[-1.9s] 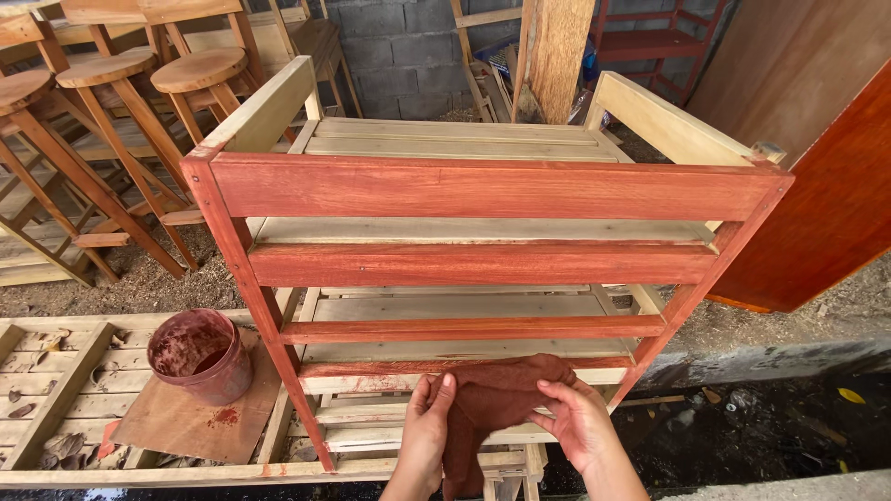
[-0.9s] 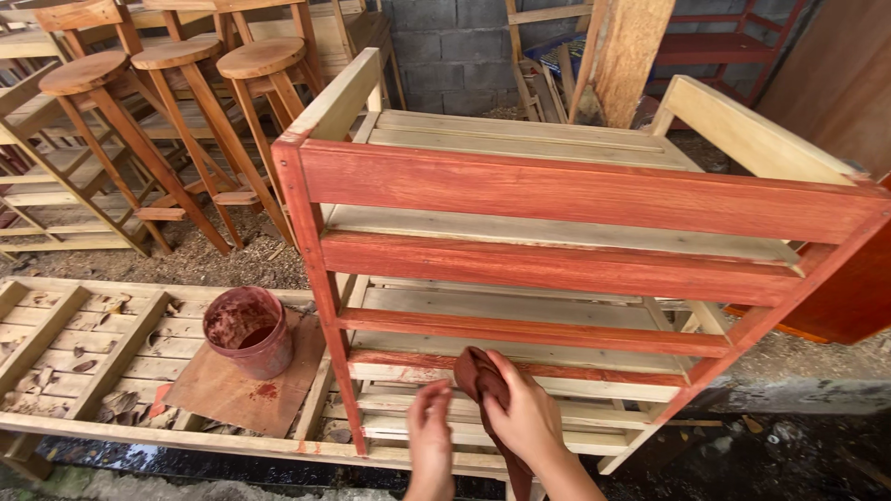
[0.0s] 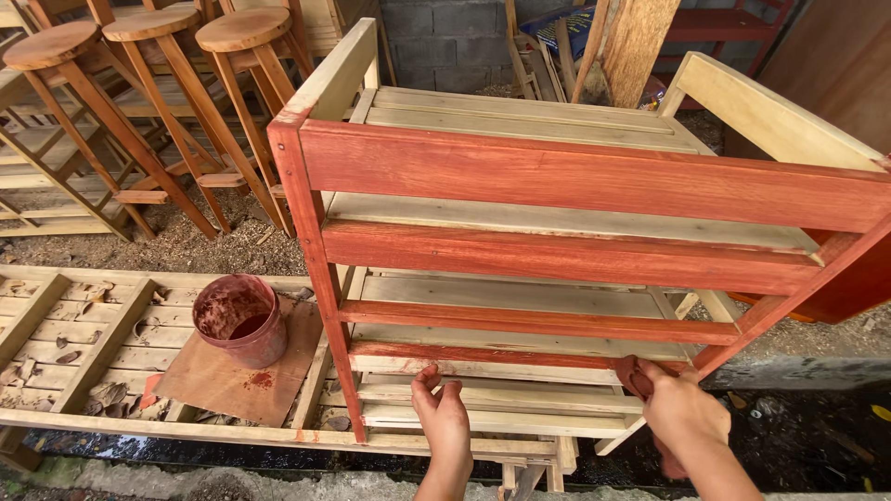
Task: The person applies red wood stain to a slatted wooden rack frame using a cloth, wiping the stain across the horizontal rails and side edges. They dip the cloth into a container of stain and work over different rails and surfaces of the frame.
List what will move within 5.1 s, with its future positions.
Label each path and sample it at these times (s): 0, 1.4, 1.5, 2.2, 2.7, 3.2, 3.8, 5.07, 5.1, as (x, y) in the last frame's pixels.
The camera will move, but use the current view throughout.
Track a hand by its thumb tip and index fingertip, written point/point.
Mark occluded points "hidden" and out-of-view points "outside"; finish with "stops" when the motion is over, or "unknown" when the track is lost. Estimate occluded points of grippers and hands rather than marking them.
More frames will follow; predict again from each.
red-brown stained cloth: (642, 385) (483, 370) (444, 367) (373, 350) (370, 341) (397, 347) (548, 363) (419, 358) (409, 356)
left hand: (451, 383)/(436, 368) (405, 389)/(385, 374) (382, 393)/(360, 376) (321, 414)/(299, 403) (346, 393)/(334, 381) (357, 392)/(343, 376) (459, 387)/(450, 364) (392, 410)/(383, 390) (386, 411)/(376, 392)
right hand: (656, 399)/(637, 363) (508, 387)/(488, 363) (462, 385)/(454, 370) (388, 372)/(376, 338) (379, 365)/(375, 350) (411, 363)/(392, 343) (578, 392)/(541, 354) (421, 399)/(421, 340) (410, 397)/(411, 339)

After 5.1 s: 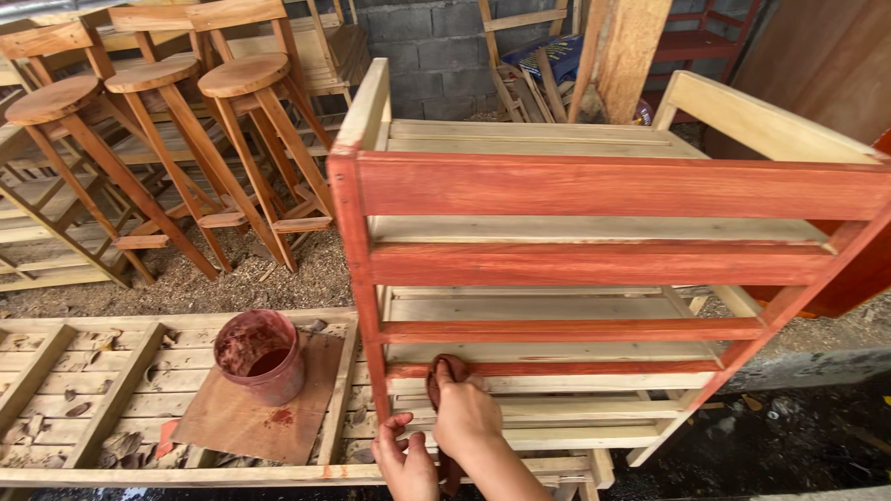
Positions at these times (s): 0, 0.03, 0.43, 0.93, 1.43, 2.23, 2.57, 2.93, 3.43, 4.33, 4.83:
red-brown stained cloth: (444, 380) (434, 379) (427, 411) (425, 446) (420, 421) (420, 348) (494, 350) (594, 350) (706, 352) (723, 348) (671, 427)
left hand: (419, 437)/(407, 418) (412, 439)/(400, 420) (383, 441)/(371, 423) (400, 420)/(380, 412) (380, 405)/(407, 403) (408, 401)/(403, 392) (441, 396)/(440, 389) (503, 387)/(504, 380) (588, 385)/(587, 376) (591, 389)/(589, 381) (570, 401)/(568, 392)
right hand: (450, 422)/(444, 362) (440, 421)/(434, 362) (436, 407)/(406, 356) (437, 467)/(408, 421) (412, 433)/(437, 375) (418, 373)/(402, 340) (491, 377)/(480, 339) (590, 381)/(585, 336) (693, 377)/(700, 336) (706, 343)/(743, 319) (667, 404)/(702, 390)

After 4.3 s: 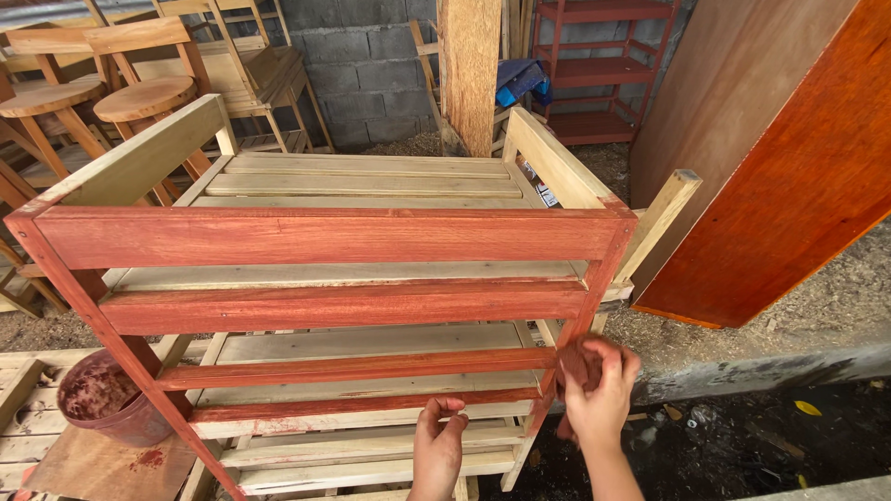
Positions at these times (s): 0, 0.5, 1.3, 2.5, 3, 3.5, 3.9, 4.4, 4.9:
red-brown stained cloth: (578, 370) (546, 448) (476, 432) (374, 429) (291, 444) (343, 446) (303, 448) (402, 428) (286, 448)
left hand: (460, 415)/(461, 406) (440, 428)/(441, 419) (373, 439)/(375, 427) (210, 460)/(197, 439) (186, 463)/(175, 446) (215, 464)/(209, 446) (206, 462)/(200, 443) (227, 467)/(220, 450) (204, 467)/(197, 451)
right hand: (566, 365)/(594, 342) (544, 426)/(577, 410) (465, 432)/(501, 410) (369, 429)/(396, 413) (287, 451)/(296, 424) (335, 438)/(360, 426) (294, 450)/(314, 432) (393, 423)/(425, 416) (272, 441)/(291, 424)

